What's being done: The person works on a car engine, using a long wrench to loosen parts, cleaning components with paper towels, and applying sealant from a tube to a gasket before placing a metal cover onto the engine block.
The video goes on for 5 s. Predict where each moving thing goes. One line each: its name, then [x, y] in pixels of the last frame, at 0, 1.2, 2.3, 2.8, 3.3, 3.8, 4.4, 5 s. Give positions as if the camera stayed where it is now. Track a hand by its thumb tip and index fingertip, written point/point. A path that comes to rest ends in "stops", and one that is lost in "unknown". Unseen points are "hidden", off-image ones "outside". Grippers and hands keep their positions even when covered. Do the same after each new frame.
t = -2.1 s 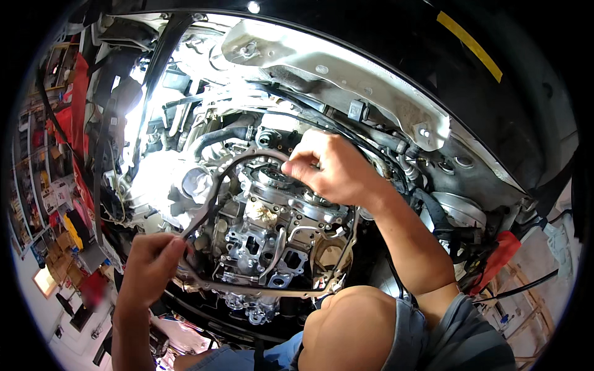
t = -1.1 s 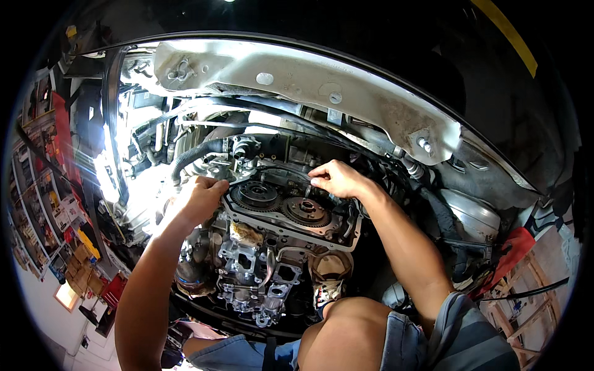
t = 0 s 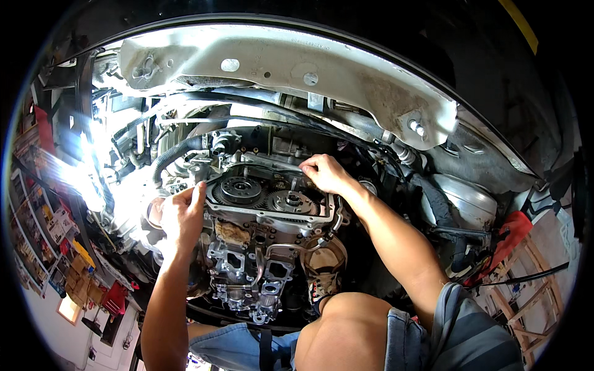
thin metal cover gasket: [271, 193] [266, 199] [262, 199] [263, 197] [263, 183] [259, 167] [269, 164] [268, 203]
left hand: [202, 183]/[199, 202] [200, 182]/[203, 197] [200, 186]/[199, 201] [200, 187]/[202, 197] [185, 168]/[182, 201] [164, 149]/[184, 162] [156, 130]/[177, 145] [185, 182]/[190, 193]
right hand: [305, 169]/[302, 166] [323, 231]/[324, 221] [325, 229]/[324, 220] [327, 226]/[326, 218] [348, 200]/[345, 192] [388, 164]/[380, 159] [411, 179]/[408, 167] [355, 238]/[353, 232]

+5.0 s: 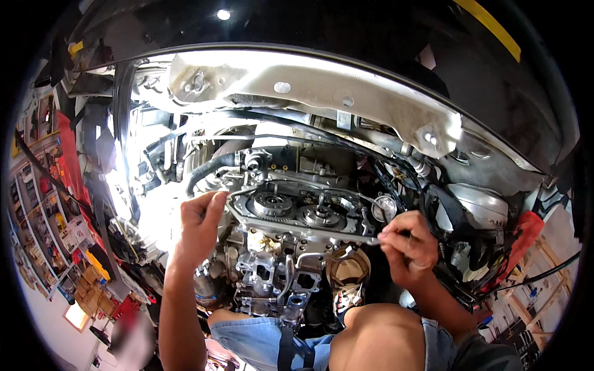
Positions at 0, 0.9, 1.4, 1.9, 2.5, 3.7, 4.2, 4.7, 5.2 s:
thin metal cover gasket: [304, 211] [304, 206] [301, 207] [304, 212] outside [312, 228] [305, 209] [300, 204] [299, 205]
left hand: [223, 193]/[226, 204] [230, 199]/[232, 199] [229, 200]/[232, 200] [221, 208]/[230, 208] [175, 331]/[191, 313] [281, 226]/[303, 236] [248, 214]/[254, 228] [242, 207]/[240, 201] [241, 214]/[243, 209]
right hand: [383, 242]/[382, 235] [359, 248]/[360, 238] [361, 248]/[359, 238] [382, 247]/[385, 240] [175, 336]/[174, 317] [381, 270]/[379, 264] [353, 241]/[353, 231] [348, 239]/[348, 228] [352, 240]/[346, 229]

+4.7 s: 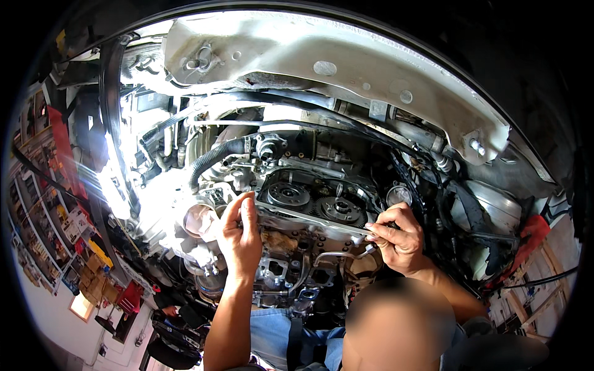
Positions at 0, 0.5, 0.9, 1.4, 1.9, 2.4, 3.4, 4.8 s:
thin metal cover gasket: [317, 198] [316, 199] [316, 199] [316, 199] [318, 198] [321, 197] [125, 338] [319, 201]
left hand: [252, 202]/[250, 194] [251, 208]/[254, 203] [258, 215]/[254, 207] [260, 214]/[254, 210] [252, 201]/[251, 196] [253, 201]/[252, 197] [133, 281]/[133, 246] [246, 178]/[250, 166]

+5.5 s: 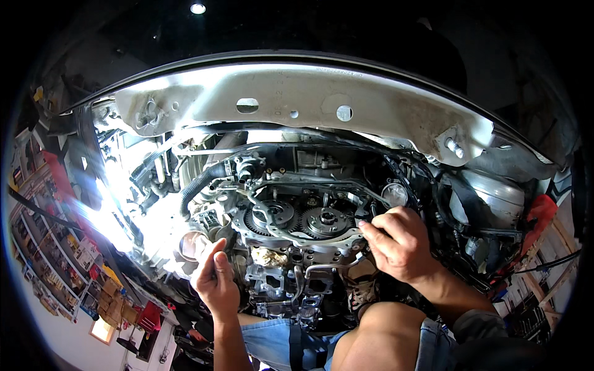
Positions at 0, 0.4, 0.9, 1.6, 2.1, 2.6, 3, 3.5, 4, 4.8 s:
thin metal cover gasket: [316, 213] [311, 213] [312, 212] [310, 243] [156, 353] outside [286, 265] [302, 213] [300, 210] [296, 212]
left hand: [219, 252]/[221, 240] [265, 252]/[256, 235] [267, 250]/[260, 235] [334, 329]/[316, 308] outside/[253, 370] outside [218, 277]/[229, 268] [252, 236]/[254, 226] [249, 236]/[248, 226] [250, 235]/[250, 230]
right hand: [372, 236]/[366, 225] [342, 249]/[335, 239] [336, 253]/[331, 241] [417, 302]/[411, 282] outside outside [378, 288]/[369, 287] [367, 239]/[359, 231] [352, 244]/[349, 232] [354, 249]/[349, 238]

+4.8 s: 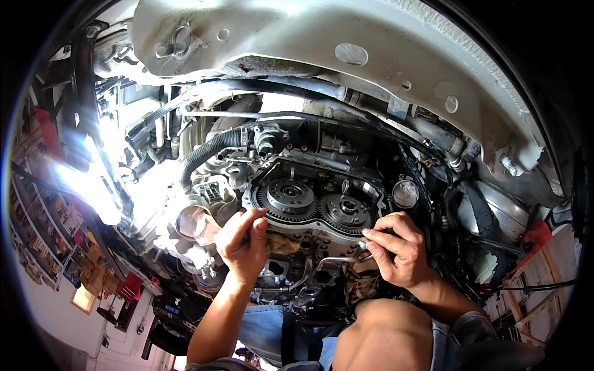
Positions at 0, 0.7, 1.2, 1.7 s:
right hand: [371, 243]/[369, 232] [370, 245]/[372, 231] [325, 168]/[314, 159] [297, 168]/[296, 171]

